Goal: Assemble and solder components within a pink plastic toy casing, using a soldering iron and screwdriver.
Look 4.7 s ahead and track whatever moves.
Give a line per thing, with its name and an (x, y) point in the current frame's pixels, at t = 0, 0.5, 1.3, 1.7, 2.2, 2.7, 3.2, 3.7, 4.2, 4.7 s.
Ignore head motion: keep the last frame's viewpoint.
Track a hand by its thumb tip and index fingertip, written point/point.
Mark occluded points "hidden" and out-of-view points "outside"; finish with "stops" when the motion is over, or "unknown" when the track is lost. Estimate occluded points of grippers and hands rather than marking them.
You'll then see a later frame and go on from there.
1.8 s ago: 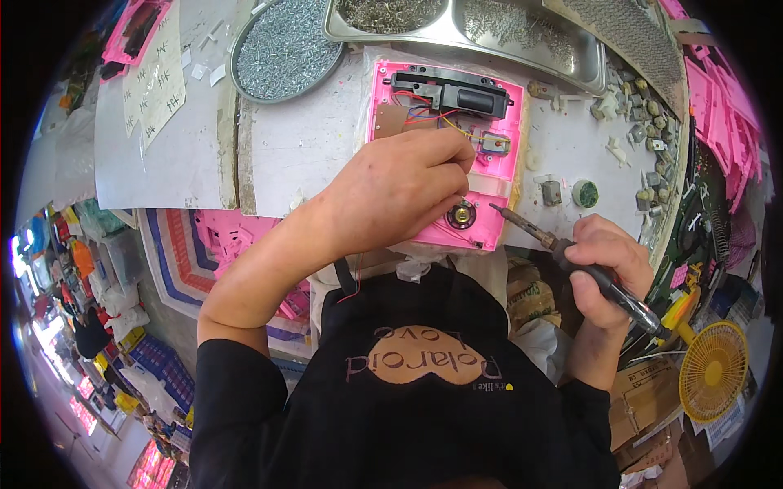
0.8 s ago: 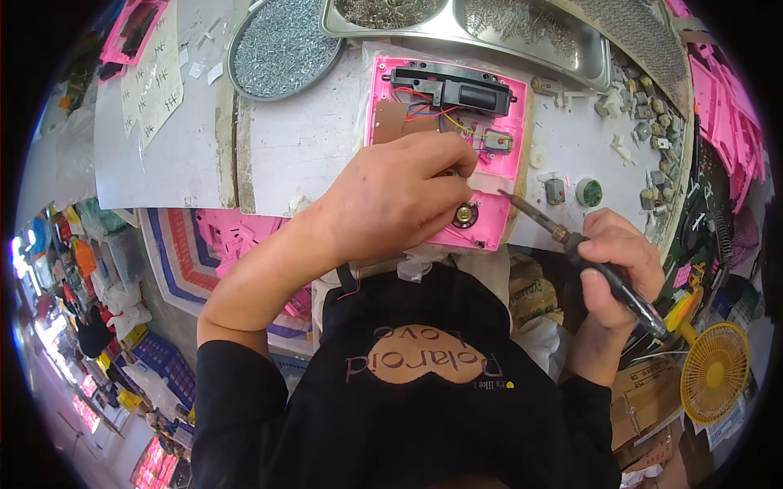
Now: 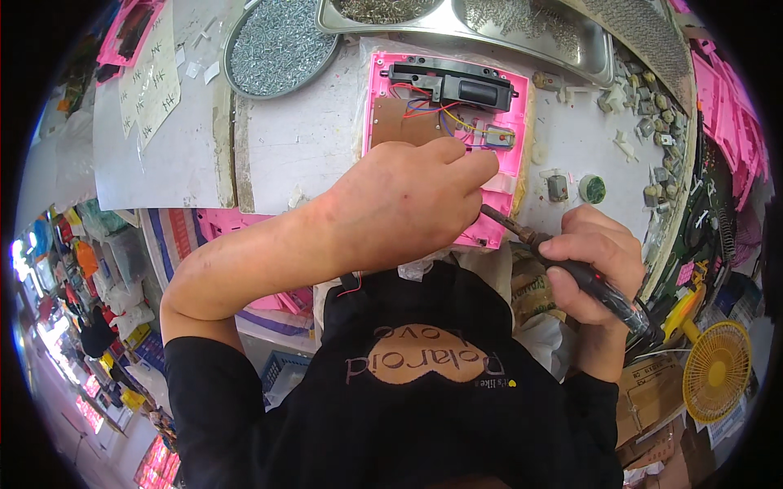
soldering iron: (570, 264) (575, 262) (721, 335) (724, 256) stops
left hand: (444, 212)/(447, 202) (448, 209)/(453, 196) (417, 192)/(453, 182) (402, 198)/(440, 178) (430, 189)/(463, 163) (464, 167)/(489, 140) (453, 150)/(480, 129) (467, 135)/(493, 121) (488, 113)/(519, 77) (543, 127)/(617, 49)
right hand: (549, 267)/(550, 244) (554, 262)/(556, 235) (722, 335)/(722, 334) (718, 278)/(714, 262) (511, 144)/(535, 149) (519, 140)/(532, 148) (514, 146)/(529, 151) (657, 101)/(657, 83) unknown

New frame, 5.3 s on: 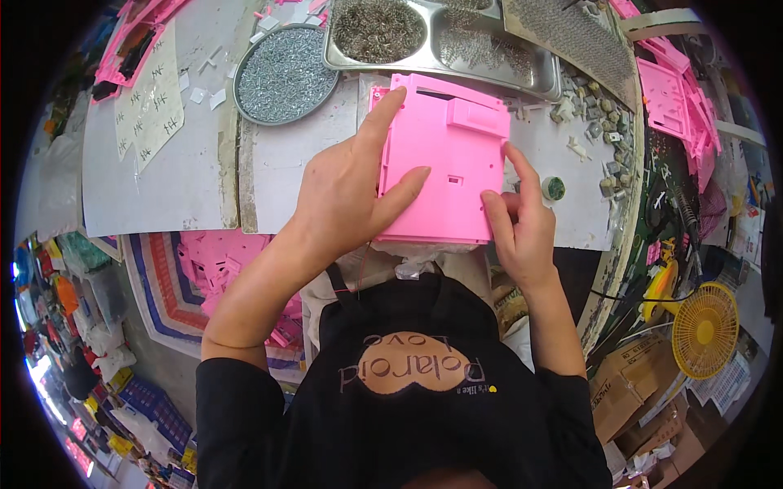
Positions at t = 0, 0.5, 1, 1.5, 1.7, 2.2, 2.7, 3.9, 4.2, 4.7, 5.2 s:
pink plastic back cover: (443, 159) (429, 162) stops
left hand: (421, 173)/(393, 88) (399, 175)/(371, 111) (339, 158)/(336, 134) (286, 87)/(281, 85) (302, 93)/(292, 98) (383, 117)/(370, 120) (302, 82)/(281, 76) (460, 214)/(455, 204) (459, 223)/(460, 211) (450, 238)/(454, 253) (367, 150)/(365, 151)
right hand: (483, 196)/(509, 146) (472, 204)/(476, 155) (475, 202)/(470, 159) (312, 73)/(311, 62) (306, 63)/(309, 56) (486, 82)/(484, 80) (489, 95)/(499, 87) (469, 174)/(477, 162) (468, 176)/(476, 160) (446, 264)/(445, 220) unknown

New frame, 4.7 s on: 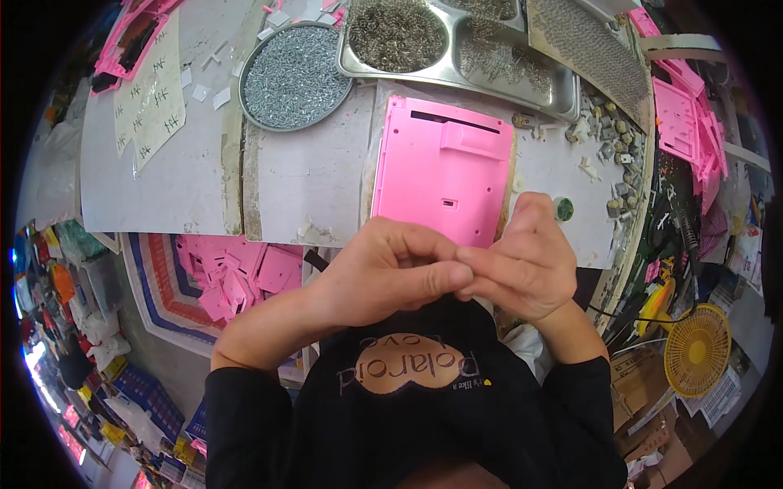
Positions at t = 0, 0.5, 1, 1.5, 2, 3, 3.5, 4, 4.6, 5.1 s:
gray electric screwdriver: hidden hidden (615, 123) (672, 238) (665, 261) (627, 338) (605, 347) (594, 347) (600, 332) (620, 270)
left hand: (464, 267)/(466, 280) (382, 168)/(380, 169) (371, 147)/(370, 136) (440, 201)/(449, 187) (441, 200)/(448, 189) (280, 60)/(268, 58) (274, 57)/(268, 55) (420, 185)/(406, 167) (440, 226)/(438, 213) (442, 228)/(435, 217)

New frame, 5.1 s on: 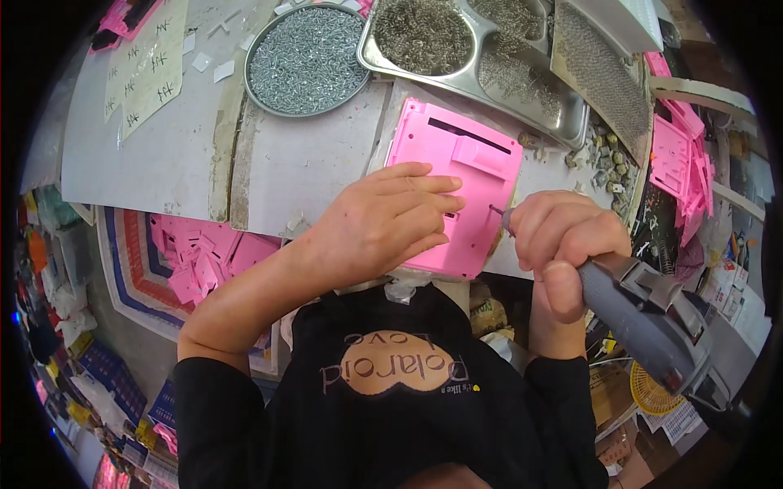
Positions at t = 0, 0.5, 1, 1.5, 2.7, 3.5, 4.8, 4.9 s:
gray electric screwdriver: (618, 306) (649, 194) (664, 271) (662, 184) (636, 137) (629, 253) (589, 127) (589, 128)
left hand: (439, 238)/(435, 227) (437, 240)/(432, 228) (442, 243)/(425, 232) (442, 243)/(422, 233) (449, 243)/(434, 229) (424, 219)/(402, 204) (426, 226)/(412, 224) (425, 226)/(412, 224)
right hand: (541, 276)/(567, 258) (583, 148)/(598, 151) (660, 271)/(665, 214) (604, 148)/(609, 146) (611, 124)/(591, 73) (631, 367)/(631, 259) (501, 109)/(519, 85) (499, 134)/(518, 90)

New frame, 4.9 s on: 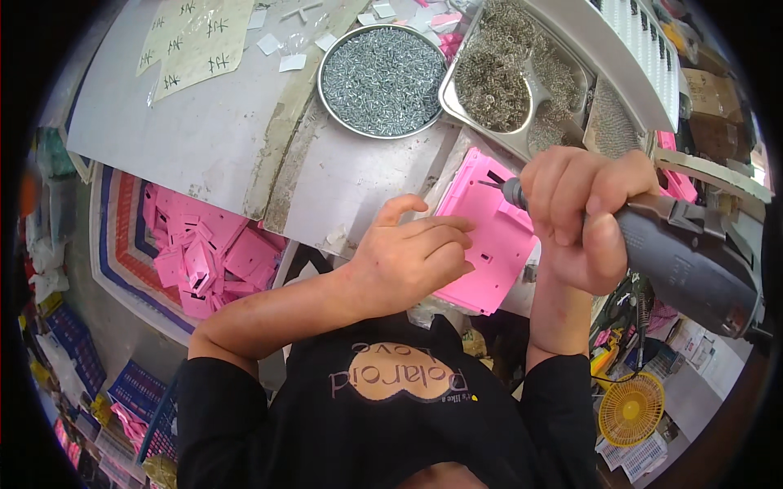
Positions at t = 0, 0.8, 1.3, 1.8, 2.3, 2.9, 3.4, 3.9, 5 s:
gray electric screwdriver: (642, 243) (635, 187) (639, 210) (670, 264) (595, 278) (620, 286) (583, 290) (623, 313) (634, 323)
left hand: (458, 261)/(453, 259) (461, 264)/(448, 265) (462, 261)/(449, 265) (465, 268)/(459, 264) (455, 257)/(460, 249) (389, 87)/(376, 83) (418, 167)/(391, 160) (421, 266)/(421, 261) (478, 275)/(508, 260)
right hand: (602, 239)/(601, 198) (576, 156)/(573, 153) (567, 168)/(575, 163) (645, 256)/(654, 211) (605, 389)/(610, 336) (588, 371)/(599, 299) (459, 326)/(491, 294) (526, 425)/(553, 355) (638, 340)/(649, 314)

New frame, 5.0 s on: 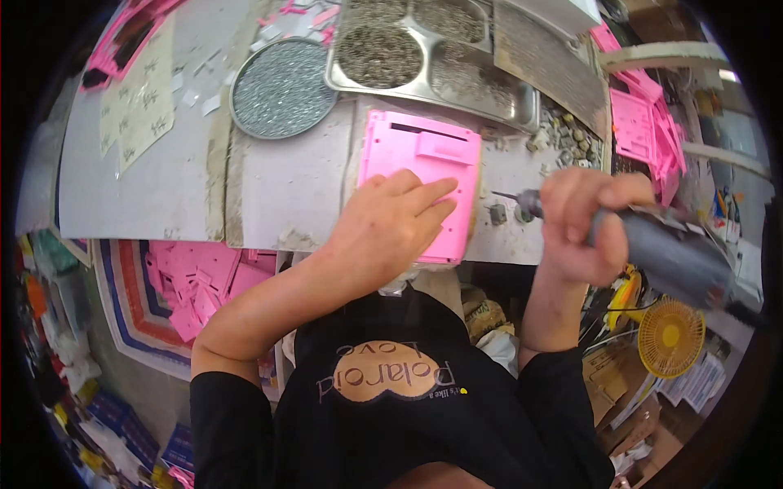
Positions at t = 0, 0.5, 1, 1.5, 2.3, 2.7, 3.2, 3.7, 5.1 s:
pink toy casing with motor and speaker: (418, 187) (418, 187) (417, 192) (194, 325) hidden hidden hidden hidden hidden
pink plastic back cover: (420, 185) (420, 185) (418, 188) (193, 323) hidden hidden hidden hidden hidden
gray electric screwdriver: (636, 238) (606, 254) (650, 233) (643, 184) (599, 18) stops
pink toy casing with brown circuit board: (125, 46) (125, 46) (125, 46) (125, 46) outside (396, 184) (410, 190) (410, 187) (413, 207)
left hand: (427, 229)/(451, 205) (424, 224)/(445, 204) (430, 167)/(428, 138) (188, 301)/(182, 315) (173, 8)/(165, 6) (366, 286)/(377, 274) (399, 266)/(404, 251) (374, 298)/(394, 287) (361, 282)/(363, 270)
right hand: (608, 228)/(612, 194) (577, 237)/(575, 216) (661, 275)/(665, 239) (647, 190)/(639, 163) (471, 175)/(446, 165) (440, 175)/(436, 117) (452, 179)/(459, 170) (412, 279)/(405, 240) outside

